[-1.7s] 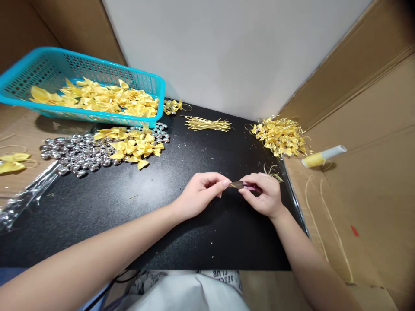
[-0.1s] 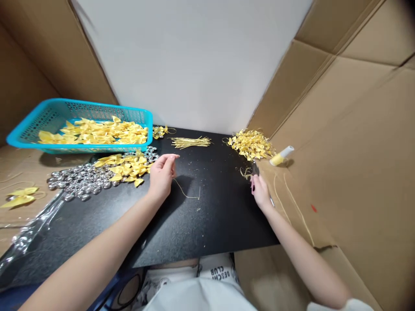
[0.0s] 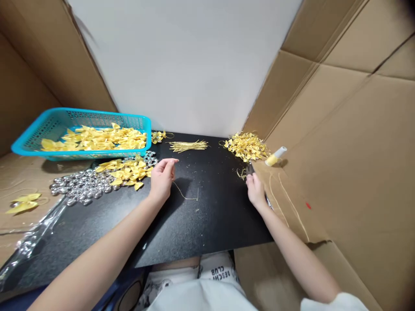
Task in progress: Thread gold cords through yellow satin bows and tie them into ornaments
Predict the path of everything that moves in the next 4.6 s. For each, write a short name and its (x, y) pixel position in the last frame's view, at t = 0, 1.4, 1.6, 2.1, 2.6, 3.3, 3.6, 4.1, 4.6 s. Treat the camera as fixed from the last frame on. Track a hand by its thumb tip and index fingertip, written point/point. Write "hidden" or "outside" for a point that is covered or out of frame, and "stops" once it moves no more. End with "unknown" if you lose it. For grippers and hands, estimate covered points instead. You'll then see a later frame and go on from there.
pink thread snips: (250, 172) (286, 191) (270, 186) (258, 174) (236, 170) stops
gold cord: (184, 197) (190, 208) (190, 208) (199, 189) (201, 192) (204, 198) (207, 195) (189, 189) (178, 185)
left hand: (120, 162)/(122, 164) (122, 165)/(123, 166) (123, 166)/(124, 167) (140, 145)/(140, 149) (148, 139)/(147, 146) (101, 223)/(103, 231) (105, 249)/(120, 243) (134, 214)/(140, 214) (71, 172)/(79, 171)
right hand: (196, 175)/(197, 183) (207, 176)/(210, 173) (202, 172)/(206, 169) (201, 169)/(204, 166) (150, 167)/(141, 163) (167, 160)/(157, 156) (168, 161)/(153, 159) (130, 210)/(123, 193) (167, 203)/(164, 207)

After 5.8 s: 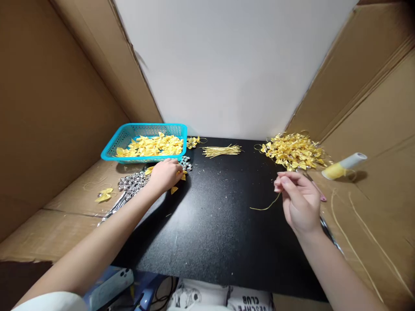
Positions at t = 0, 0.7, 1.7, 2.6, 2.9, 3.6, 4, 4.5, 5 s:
gold cord: (268, 206) (239, 201) (230, 209) (228, 208) stops
left hand: (130, 173)/(126, 179) (179, 202)/(176, 197) (180, 202)/(174, 203) (181, 202)/(177, 203) (180, 202)/(177, 203) (180, 203)/(177, 204) (181, 207)/(179, 207) (179, 205)/(177, 205) (178, 204)/(177, 205)
right hand: (228, 180)/(227, 177) (186, 202)/(185, 203) (180, 212)/(185, 218) stops

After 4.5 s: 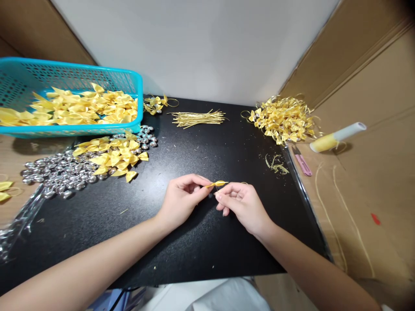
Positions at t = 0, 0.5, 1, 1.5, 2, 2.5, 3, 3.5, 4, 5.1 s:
gold cord: (218, 193) (217, 193) (244, 183) (246, 182) (244, 182) (222, 189) (241, 182) (240, 182) stops
yellow satin bow: (215, 184) (214, 183) (217, 190) (220, 189) (217, 193) (209, 181) (213, 186) (212, 190) stops
left hand: (159, 191)/(156, 191) (158, 190)/(156, 191) (159, 195)/(162, 198) (158, 198)/(161, 188) (162, 204)/(164, 193) (154, 191)/(153, 181) (158, 199)/(159, 186) (156, 200)/(162, 185) stops
right hand: (159, 199)/(165, 202) (160, 200)/(166, 203) (158, 198)/(164, 199) (164, 196)/(163, 202) (165, 199)/(168, 208) (171, 192)/(171, 199) (166, 201)/(164, 209) stops

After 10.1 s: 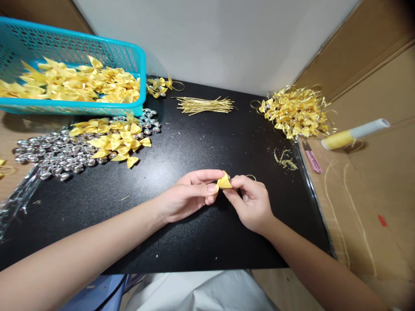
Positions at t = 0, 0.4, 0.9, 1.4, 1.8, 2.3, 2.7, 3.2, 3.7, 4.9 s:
gold cord: (251, 175) (250, 175) (250, 175) (250, 175) (251, 176) (236, 185) (235, 186) (255, 178) stops
right hand: (172, 191)/(174, 199) (172, 191)/(174, 200) (171, 189)/(173, 198) (170, 192)/(174, 201) (170, 191)/(174, 200) (178, 189)/(177, 193) (180, 189)/(177, 190) (178, 193)/(173, 197) (175, 193)/(172, 199) (174, 193)/(174, 201)

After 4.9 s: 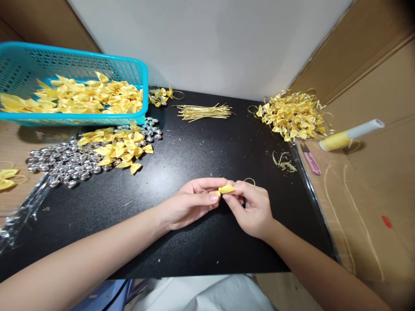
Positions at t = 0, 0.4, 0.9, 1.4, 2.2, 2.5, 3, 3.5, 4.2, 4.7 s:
gold cord: (250, 179) (250, 179) (250, 179) (250, 178) (250, 179) (250, 179) (250, 178) (249, 179) (226, 192) (246, 191)
right hand: (174, 196)/(173, 204) (173, 196)/(172, 203) (174, 196)/(172, 203) (173, 196)/(174, 205) (174, 196)/(172, 203) (175, 197)/(173, 204) (174, 197)/(176, 207) (172, 197)/(175, 208) (172, 193)/(170, 199) (172, 190)/(170, 188)

